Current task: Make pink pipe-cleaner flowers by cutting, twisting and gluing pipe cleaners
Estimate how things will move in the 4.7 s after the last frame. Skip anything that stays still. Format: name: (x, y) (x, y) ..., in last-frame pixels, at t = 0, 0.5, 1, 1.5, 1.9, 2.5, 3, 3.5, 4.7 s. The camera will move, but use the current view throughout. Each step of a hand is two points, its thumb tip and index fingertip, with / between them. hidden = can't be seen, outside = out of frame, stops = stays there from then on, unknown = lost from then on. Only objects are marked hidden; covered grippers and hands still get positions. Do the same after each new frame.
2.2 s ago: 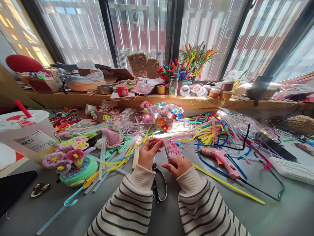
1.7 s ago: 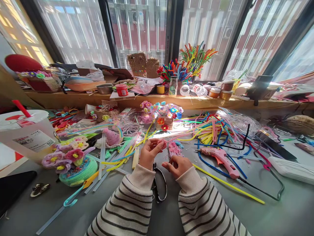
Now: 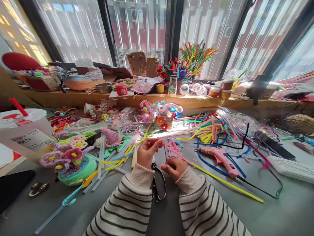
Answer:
pink pipe cleaner: (168, 147) (163, 145) (165, 144) (165, 145) (165, 145) (165, 146) (159, 155) (159, 156) (161, 153)
small metal scissors: (166, 155) (168, 153) (168, 153) (168, 153) (168, 154) (187, 146) (169, 153) (167, 154) (177, 148)
left hand: (161, 142)/(159, 141) (159, 141)/(157, 138) (162, 142)/(160, 140) (162, 143)/(161, 140) (163, 143)/(161, 139) (156, 140)/(154, 136) (163, 142)/(161, 142) (163, 142)/(160, 143) (167, 144)/(165, 142)
right hand: (160, 165)/(170, 172) (162, 162)/(170, 171) (162, 160)/(171, 171) (163, 161)/(171, 170) (162, 163)/(171, 170) (181, 150)/(178, 162) (162, 161)/(170, 170) (161, 162)/(170, 171) (171, 153)/(174, 166)

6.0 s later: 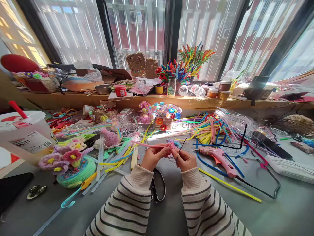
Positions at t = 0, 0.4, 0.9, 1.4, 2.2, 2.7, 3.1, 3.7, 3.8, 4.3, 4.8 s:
pink pipe cleaner: (159, 147) (159, 142) (156, 140) (155, 140) (154, 142) (153, 145) (153, 145) (153, 145) (154, 145) (150, 145) (147, 144)
small metal scissors: (181, 148) (174, 150) (166, 156) (166, 155) (167, 156) (166, 156) (167, 156) (167, 156) (168, 154) (165, 158) (170, 152)
left hand: (169, 149)/(170, 147) (164, 145)/(163, 142) (163, 144)/(162, 142) (160, 142)/(160, 140) (162, 144)/(162, 141) (164, 144)/(162, 144) (164, 145)/(161, 146) (163, 145)/(161, 148) (163, 145)/(161, 146) (162, 144)/(159, 146) (159, 142)/(156, 144)
right hand: (172, 150)/(170, 152) (169, 154)/(166, 163) (160, 163)/(168, 173) (160, 163)/(169, 175) (161, 163)/(165, 174) (161, 162)/(167, 175) (160, 164)/(166, 174) (162, 162)/(169, 175) (162, 161)/(168, 175) (158, 165)/(169, 174) (164, 158)/(168, 173)

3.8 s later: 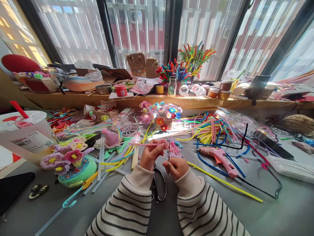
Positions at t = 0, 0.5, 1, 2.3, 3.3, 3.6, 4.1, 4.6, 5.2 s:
pink pipe cleaner: (154, 145) (151, 145) (148, 144) (155, 137) (164, 142) (164, 142) (165, 142) (167, 143) (164, 141)
small metal scissors: (169, 154) (166, 157) (170, 152) (191, 151) hidden hidden hidden hidden (194, 155)
left hand: (164, 145)/(162, 146) (163, 144)/(159, 146) (160, 142)/(157, 144) (165, 145)/(165, 142) (167, 149)/(167, 146) (168, 151)/(167, 148) (168, 150)/(167, 147) (168, 151)/(167, 150) (167, 149)/(163, 145)
right hand: (163, 161)/(169, 175) (159, 165)/(170, 174) (165, 158)/(168, 173) (193, 155)/(193, 156) (168, 148)/(167, 149) (169, 149)/(168, 149) (169, 149)/(169, 150) (169, 150)/(168, 151) (169, 150)/(167, 147)

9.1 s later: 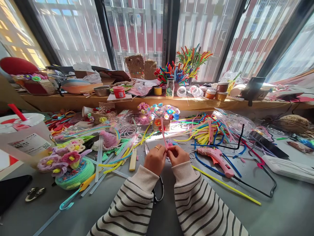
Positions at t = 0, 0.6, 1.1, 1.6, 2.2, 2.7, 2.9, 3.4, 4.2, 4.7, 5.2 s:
pink pipe cleaner: (165, 142) (164, 142) (162, 144) (169, 142) (168, 143) (168, 143) (170, 144) (171, 143) (170, 143) stops
left hand: (165, 151)/(166, 153) (166, 152)/(165, 150) (166, 152)/(165, 153) (166, 151)/(166, 148) (166, 151)/(165, 149) (166, 151)/(165, 148) (166, 151)/(166, 148) (165, 152)/(166, 150) (166, 149)/(165, 146) (167, 149)/(167, 145) (165, 150)/(162, 148)

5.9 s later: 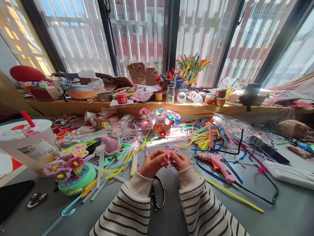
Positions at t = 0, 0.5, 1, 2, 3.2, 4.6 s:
pink pipe cleaner: (169, 151) (170, 151) (168, 152) (166, 154) (162, 148) (159, 149)
left hand: (166, 156)/(168, 158) (160, 152)/(162, 170) (163, 149)/(164, 160) (154, 146)/(154, 161) (157, 149)/(157, 142) (163, 152)/(162, 152)
right hand: (170, 152)/(168, 158) (168, 154)/(167, 161) (170, 152)/(168, 158) (174, 150)/(172, 149) (168, 154)/(167, 155) (166, 155)/(167, 157)

